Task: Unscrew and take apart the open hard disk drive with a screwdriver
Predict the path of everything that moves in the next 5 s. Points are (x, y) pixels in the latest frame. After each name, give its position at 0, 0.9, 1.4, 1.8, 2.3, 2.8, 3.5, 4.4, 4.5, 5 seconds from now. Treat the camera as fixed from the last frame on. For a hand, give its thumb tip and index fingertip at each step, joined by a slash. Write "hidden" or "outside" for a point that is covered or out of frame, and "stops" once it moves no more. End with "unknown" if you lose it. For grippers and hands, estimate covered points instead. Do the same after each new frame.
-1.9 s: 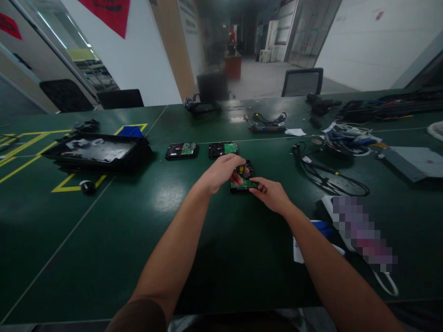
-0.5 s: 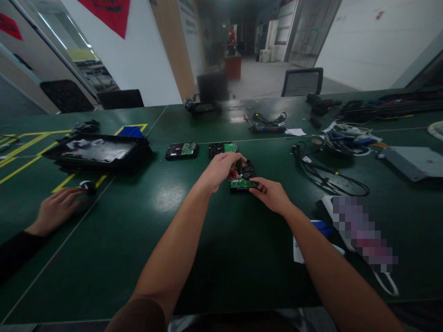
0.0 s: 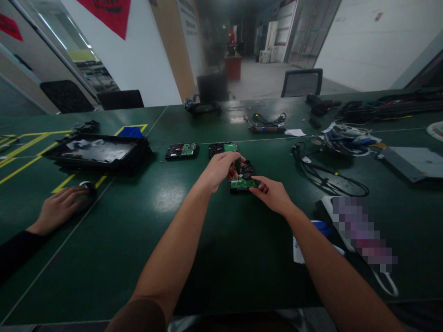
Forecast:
yellow and black screwdriver: (239, 168) (238, 166) (238, 168) (238, 167) (239, 167) (238, 167) (255, 173) (260, 179) (262, 177) (263, 181)
left hand: (240, 154)/(246, 161) (237, 152)/(244, 159) (238, 152)/(245, 160) (239, 152)/(245, 160) (239, 152)/(246, 160) (239, 152)/(245, 160) (259, 159)/(258, 166) (244, 194)/(233, 173) (243, 195)/(232, 173) (240, 199)/(231, 177)
right hand: (253, 187)/(251, 178) (265, 180)/(264, 182) (255, 183)/(255, 183) (260, 180)/(259, 181) (256, 182)/(254, 183) (256, 181)/(256, 182) (253, 180)/(255, 168) (258, 175)/(255, 176) (259, 174)/(257, 175) (260, 179)/(259, 180)

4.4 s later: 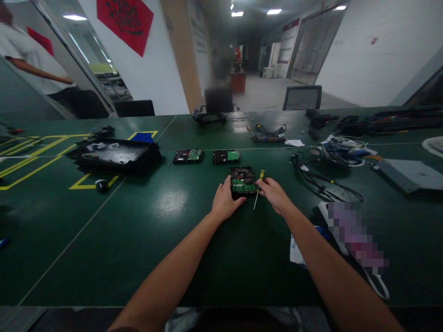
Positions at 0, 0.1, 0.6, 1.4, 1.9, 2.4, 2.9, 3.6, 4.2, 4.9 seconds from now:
yellow and black screwdriver: (260, 184) (262, 181) (263, 185) (269, 176) (271, 176) (268, 178) stops
left hand: (244, 198)/(235, 177) (244, 198)/(234, 177) (241, 202)/(233, 181) (240, 201)/(239, 188) stops
right hand: (258, 180)/(256, 181) (259, 179)/(257, 180) (260, 183)/(259, 184) (267, 183)/(271, 164) (268, 182)/(281, 163) (265, 184)/(277, 165) (265, 185)/(275, 165) (266, 185)/(275, 164) (262, 184)/(269, 165) (262, 184)/(271, 164)

